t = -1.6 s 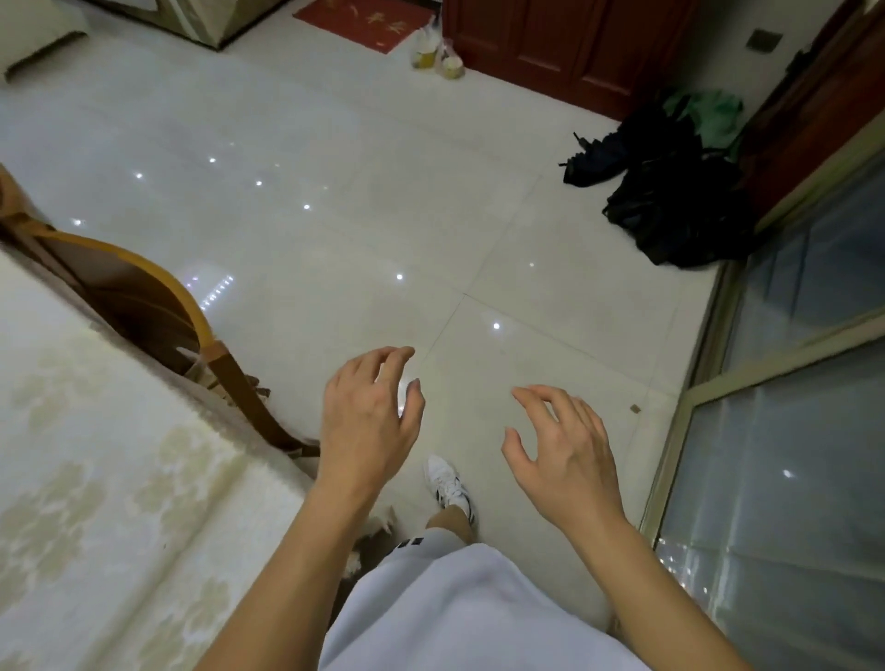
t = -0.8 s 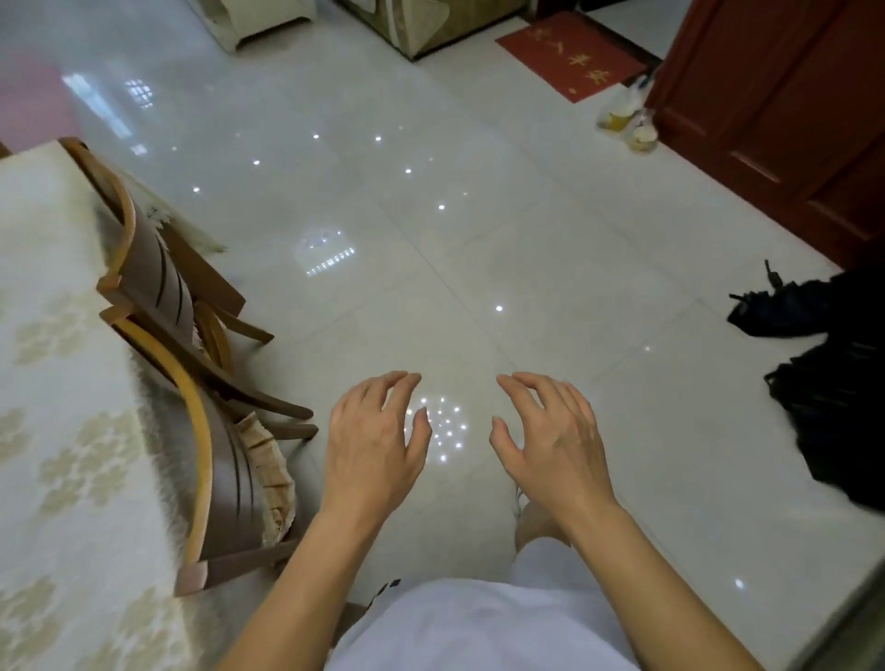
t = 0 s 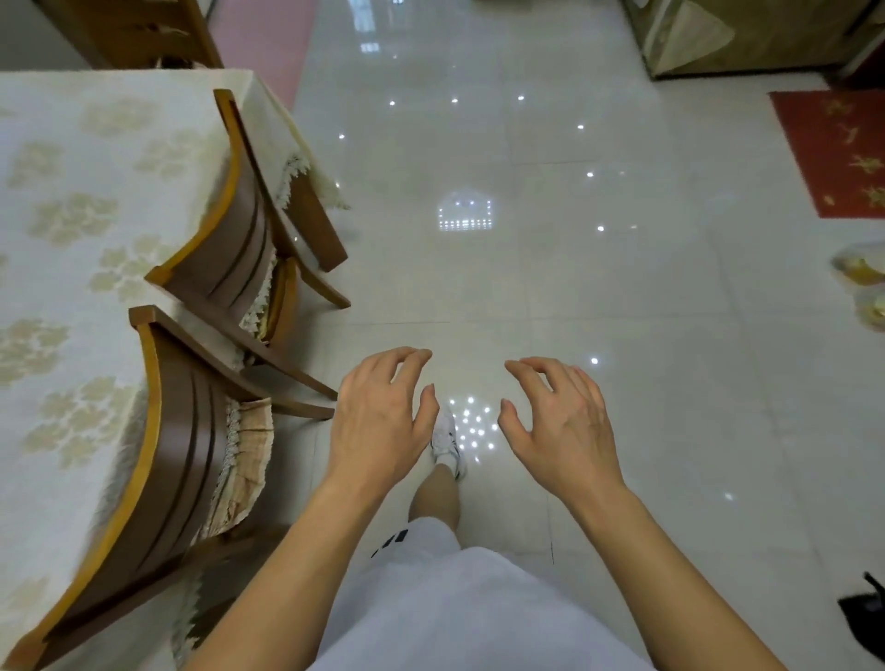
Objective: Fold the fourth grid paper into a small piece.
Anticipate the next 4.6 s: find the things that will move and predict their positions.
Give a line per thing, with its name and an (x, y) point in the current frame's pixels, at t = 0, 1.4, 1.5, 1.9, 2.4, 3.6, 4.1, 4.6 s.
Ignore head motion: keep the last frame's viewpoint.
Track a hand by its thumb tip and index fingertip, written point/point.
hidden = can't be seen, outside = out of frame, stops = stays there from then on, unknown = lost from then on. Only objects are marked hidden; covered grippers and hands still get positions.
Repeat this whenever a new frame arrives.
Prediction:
left hand: (424, 389)/(419, 357) (326, 2)/outside outside outside outside outside outside outside
right hand: (513, 402)/(516, 370) (380, 15)/outside outside outside outside outside outside outside

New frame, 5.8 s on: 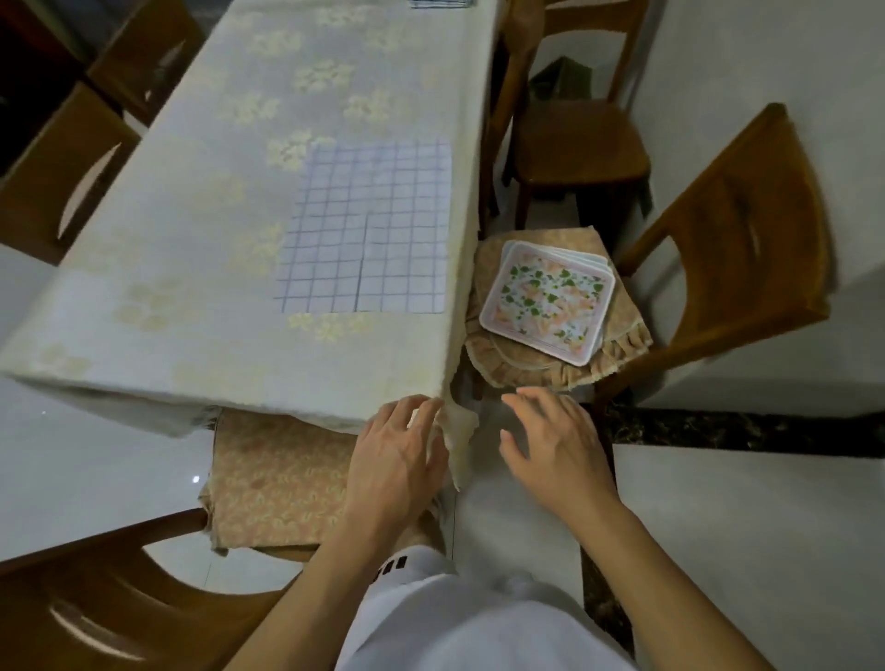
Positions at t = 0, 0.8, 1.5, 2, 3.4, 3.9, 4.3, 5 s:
white grid-patterned paper: (368, 224) (368, 224) (368, 224) (368, 224) (316, 316) (311, 288) (312, 267) (315, 262)
left hand: (436, 445)/(437, 408) (322, 308)/(328, 286) (332, 314)/(338, 286) (328, 310)/(336, 290) (280, 426)/(294, 400) (253, 287)/(265, 286) (267, 249)/(274, 258) (275, 273)/(280, 265)
right hand: (508, 436)/(511, 402) (388, 294)/(394, 282) (368, 310)/(371, 279) (369, 315)/(371, 281) (407, 395)/(376, 363) (364, 277)/(350, 259) (356, 233)/(344, 212) (362, 262)/(371, 250)

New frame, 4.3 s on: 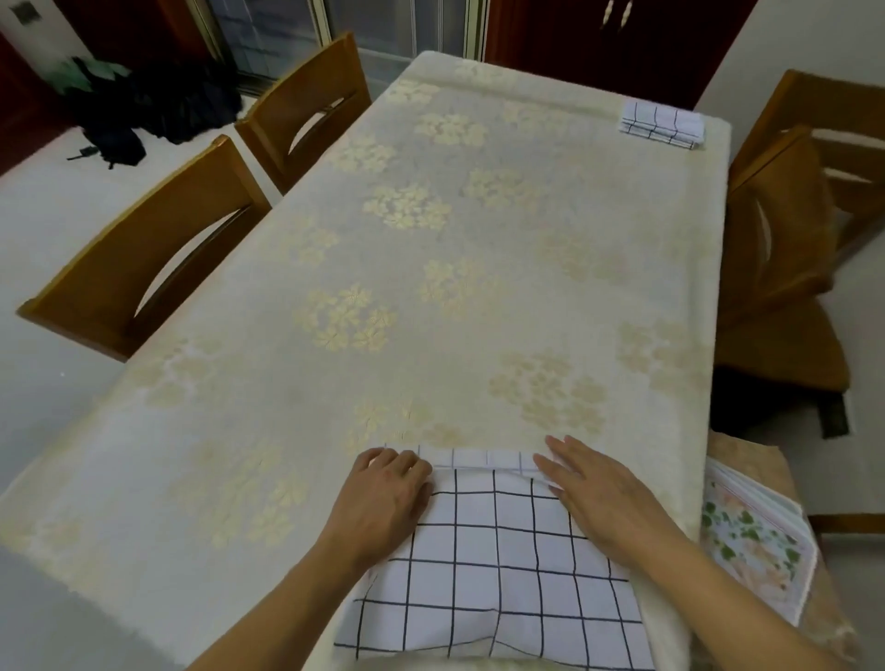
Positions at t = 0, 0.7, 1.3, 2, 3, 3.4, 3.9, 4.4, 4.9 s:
white grid-patterned paper: (495, 551) (505, 545) (505, 531) (491, 519) stops
left hand: (425, 483)/(423, 480) (425, 521)/(426, 489) (423, 497)/(409, 446) (410, 472)/(394, 423) (465, 570)/(447, 504) (447, 569)/(419, 506) (446, 548)/(415, 488) (458, 522)/(439, 461) (466, 486)/(449, 430)
right hand: (558, 484)/(542, 441) (559, 539)/(561, 498) (549, 499)/(563, 451) (537, 494)/(551, 444) (503, 563)/(525, 497) (541, 552)/(566, 491) (532, 530)/(556, 472) (529, 536)/(558, 477) (513, 489)/(540, 434)

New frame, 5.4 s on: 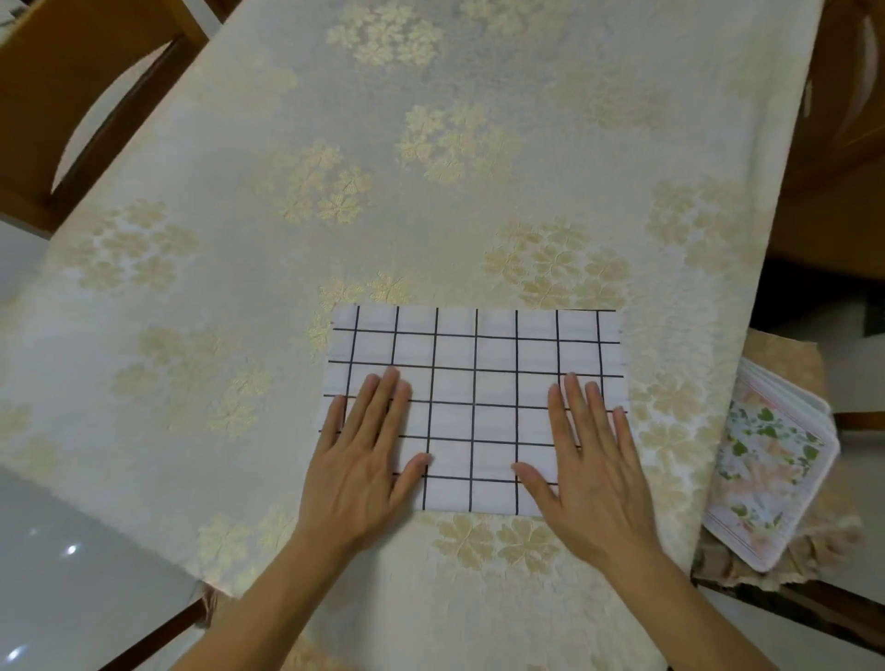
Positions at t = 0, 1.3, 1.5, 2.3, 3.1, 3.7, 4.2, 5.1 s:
white grid-patterned paper: (474, 407) (469, 432) (470, 421) (409, 460) (404, 474) (440, 496) (475, 507) (486, 498)
left hand: (422, 454)/(397, 388) (337, 445)/(311, 440) (342, 439)/(320, 444) (262, 470)/(256, 460) (245, 462)/(246, 435) (298, 568)/(289, 493) (475, 612)/(451, 547) (534, 598)/(509, 563)
right hand: (521, 462)/(560, 394) (343, 385)/(326, 380) (346, 388)/(322, 390) (303, 403)/(278, 397) (329, 396)/(303, 409) (356, 405)/(305, 417) (526, 460)/(485, 472) (583, 511)/(543, 497)

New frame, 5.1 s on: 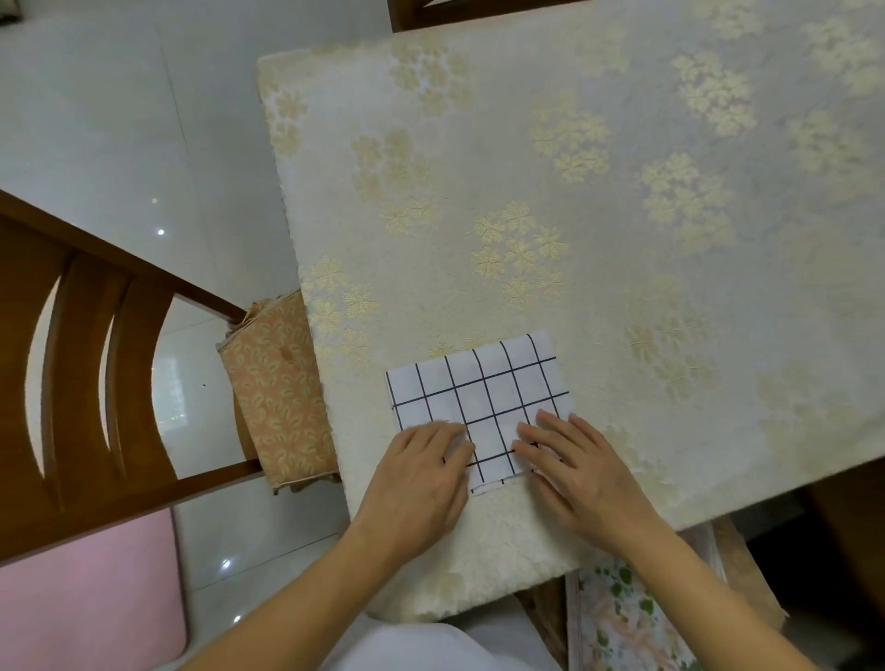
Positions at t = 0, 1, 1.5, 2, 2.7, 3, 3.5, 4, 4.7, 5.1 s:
white grid-patterned paper: (480, 412) (466, 436) (466, 436) (466, 436) (466, 436) (469, 434) (470, 428) (530, 437) (540, 444) (544, 444)
left hand: (462, 473)/(465, 446) (470, 431)/(450, 373) (460, 431)/(436, 369) (453, 423)/(439, 360) (514, 370)/(555, 366) (547, 379)/(566, 370) (561, 378)/(561, 376) (574, 367)/(609, 369) (574, 361)/(592, 367) (553, 390)/(593, 392)
right hand: (535, 470)/(518, 441) (483, 408)/(499, 351) (493, 407)/(510, 352) (487, 426)/(524, 373) (556, 443)/(577, 431) (549, 440)/(576, 429) (555, 415)/(574, 425) (613, 403)/(623, 399) (607, 426)/(613, 402) (582, 463)/(604, 422)

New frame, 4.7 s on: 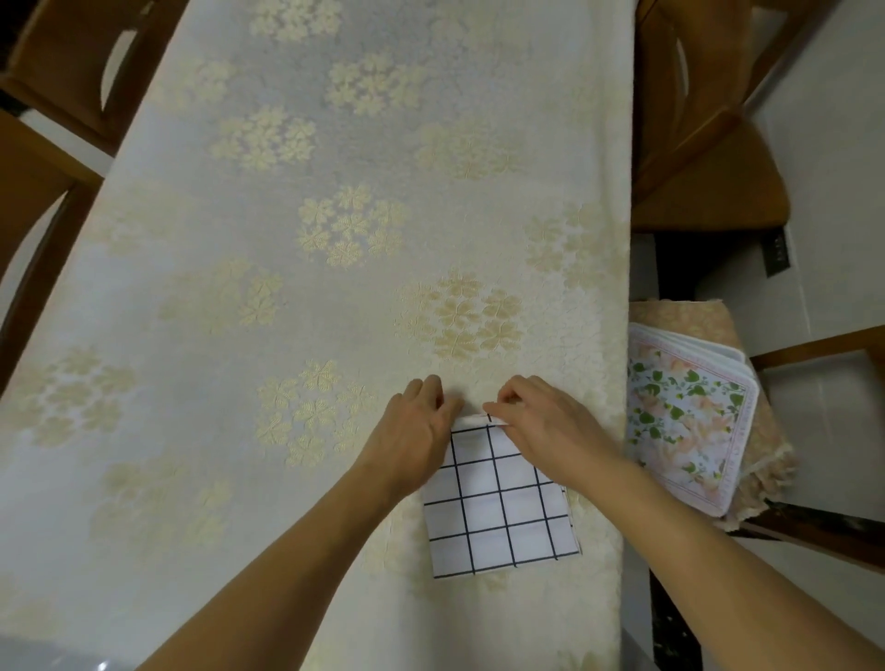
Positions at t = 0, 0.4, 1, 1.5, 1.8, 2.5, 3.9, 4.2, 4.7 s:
white grid-patterned paper: (498, 495) (497, 515) (499, 520) (501, 532) (501, 532) (501, 532) (499, 529) (498, 537) (498, 614)
left hand: (436, 426)/(450, 410) (449, 492)/(469, 447) (479, 592)/(477, 542) (499, 513)/(483, 458) (485, 527)/(467, 467) (461, 535)/(433, 479) (428, 529)/(428, 538) (426, 545)/(414, 532) (392, 589)/(418, 623)
right hand: (508, 431)/(490, 412) (528, 489)/(500, 453) (545, 577)/(519, 539) (508, 506)/(507, 452) (519, 516)/(539, 449) (526, 519)/(550, 452) (547, 495)/(557, 521) (558, 507)/(564, 511) (565, 551)/(576, 576)

